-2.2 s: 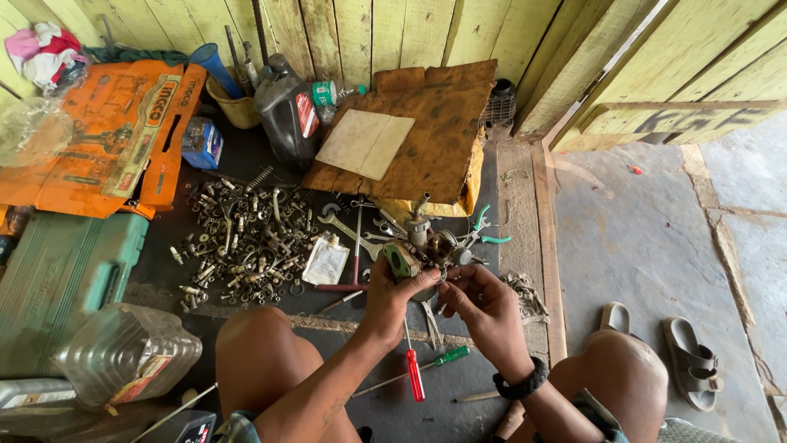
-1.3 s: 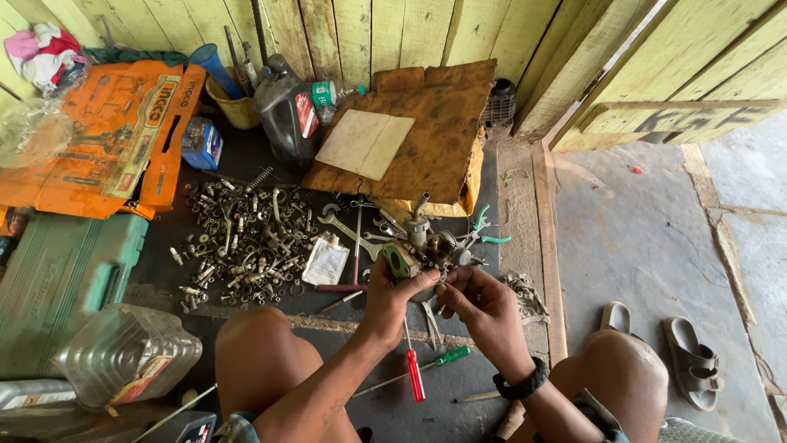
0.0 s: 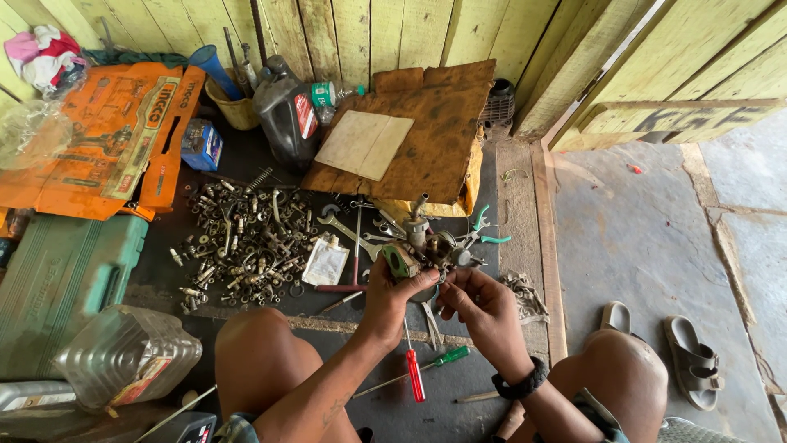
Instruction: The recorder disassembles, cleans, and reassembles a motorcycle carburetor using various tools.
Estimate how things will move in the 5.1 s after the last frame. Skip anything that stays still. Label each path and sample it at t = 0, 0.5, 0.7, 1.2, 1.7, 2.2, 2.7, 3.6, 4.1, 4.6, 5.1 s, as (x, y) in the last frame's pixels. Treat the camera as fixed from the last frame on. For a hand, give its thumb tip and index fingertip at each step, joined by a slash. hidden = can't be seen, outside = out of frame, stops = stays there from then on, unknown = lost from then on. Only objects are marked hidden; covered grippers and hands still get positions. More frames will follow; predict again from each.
round metal float bowl: hidden hidden hidden hidden hidden hidden hidden hidden hidden (420, 291) (438, 280)
right hand: (449, 286)/(442, 287) (452, 285)/(446, 288) (446, 288)/(445, 288) (447, 287)/(445, 287) (448, 286)/(443, 287) (450, 285)/(441, 284) (451, 287)/(441, 284) (447, 287)/(442, 287) (450, 284)/(441, 281) (446, 287)/(442, 286) (427, 298)/(446, 264)

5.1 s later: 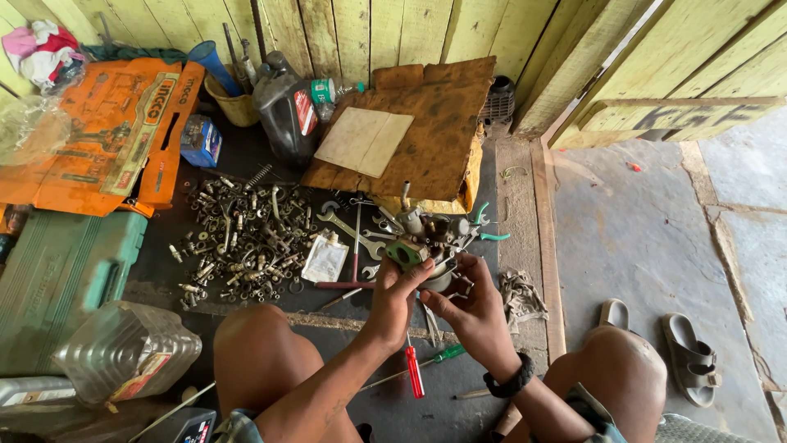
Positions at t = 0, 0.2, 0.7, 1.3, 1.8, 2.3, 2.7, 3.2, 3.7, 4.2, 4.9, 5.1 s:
metal carburetor body with green gasket: (421, 244) (425, 244) (437, 243) (423, 249) (405, 237) (401, 230) (398, 233) (396, 235) stops
round metal float bowl: (438, 278) (444, 278) (452, 272) hidden hidden hidden hidden hidden hidden hidden hidden hidden
left hand: (425, 263)/(421, 243) (432, 267)/(420, 240) (405, 245)/(421, 246) (408, 247)/(449, 244) (378, 232)/(415, 226) (376, 224)/(416, 222) (372, 227)/(409, 220) (381, 238)/(410, 238) (378, 235)/(403, 224) (377, 240)/(397, 227) (380, 239)/(402, 227) (382, 239)/(404, 228)
right hand: (427, 296)/(446, 261) (433, 295)/(452, 261) (452, 289)/(455, 248) (460, 274)/(444, 259) (450, 301)/(480, 318) (487, 330)/(524, 342) (508, 301)/(543, 314) (422, 277)/(430, 252) (692, 382)/(724, 420) (577, 407)/(585, 409) (505, 362)/(509, 345) (482, 299)/(488, 277)

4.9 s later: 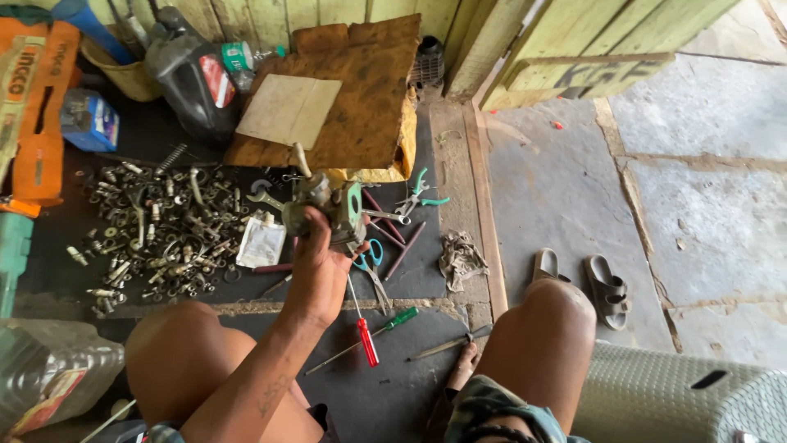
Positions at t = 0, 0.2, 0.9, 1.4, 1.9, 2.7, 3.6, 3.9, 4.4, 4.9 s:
metal carburetor body with green gasket: (326, 208) (325, 210) (333, 216) (337, 227) (335, 223) stops
left hand: (311, 212)/(335, 198) (313, 213)/(337, 199) (326, 222)/(352, 211) (356, 233)/(357, 215) (349, 229)/(350, 217) (355, 231)/(350, 223) stops
right hand: (452, 320)/(455, 303) (424, 262)/(428, 240) (369, 250)/(370, 227) (379, 254)/(382, 244) (375, 253)/(377, 235) (380, 254)/(382, 236) stops

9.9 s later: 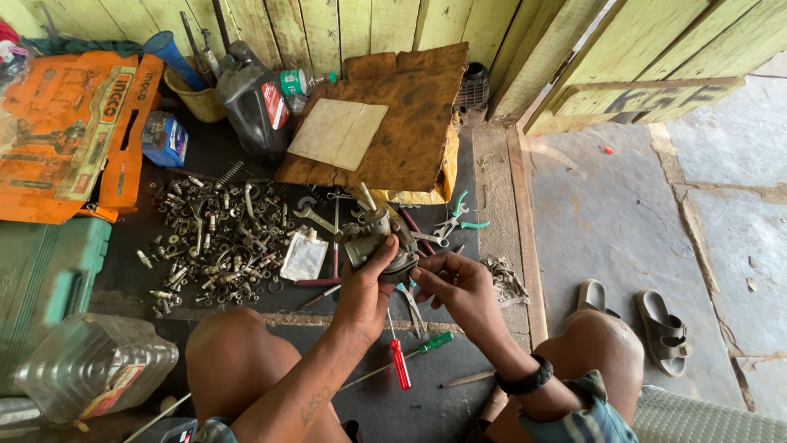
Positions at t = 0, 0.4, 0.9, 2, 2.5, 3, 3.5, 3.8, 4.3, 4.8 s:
metal carburetor body with green gasket: (378, 234) (376, 235) (388, 239) (345, 224) (348, 227) (349, 226) (351, 226) (351, 226) (371, 227) (374, 229)
round metal float bowl: (397, 269) (398, 269) (407, 275) (413, 280) (409, 306) (412, 318) (407, 310) (394, 329) (628, 241) (557, 232)
left hand: (389, 242)/(390, 235) (389, 242)/(391, 232) (401, 248)/(400, 238) (342, 220)/(352, 216) (345, 221)/(356, 217) (346, 219)/(353, 215) (348, 221)/(357, 217) (343, 224)/(355, 222) (364, 224)/(369, 223) (370, 223)/(376, 224)
right hand: (417, 274)/(417, 271) (397, 293)/(412, 253) (393, 295)/(408, 255) (401, 307)/(419, 258) (401, 335)/(413, 279) (407, 347)/(412, 286) (398, 343)/(409, 285) (382, 351)/(399, 313) (595, 257)/(591, 257) (560, 229)/(546, 221)

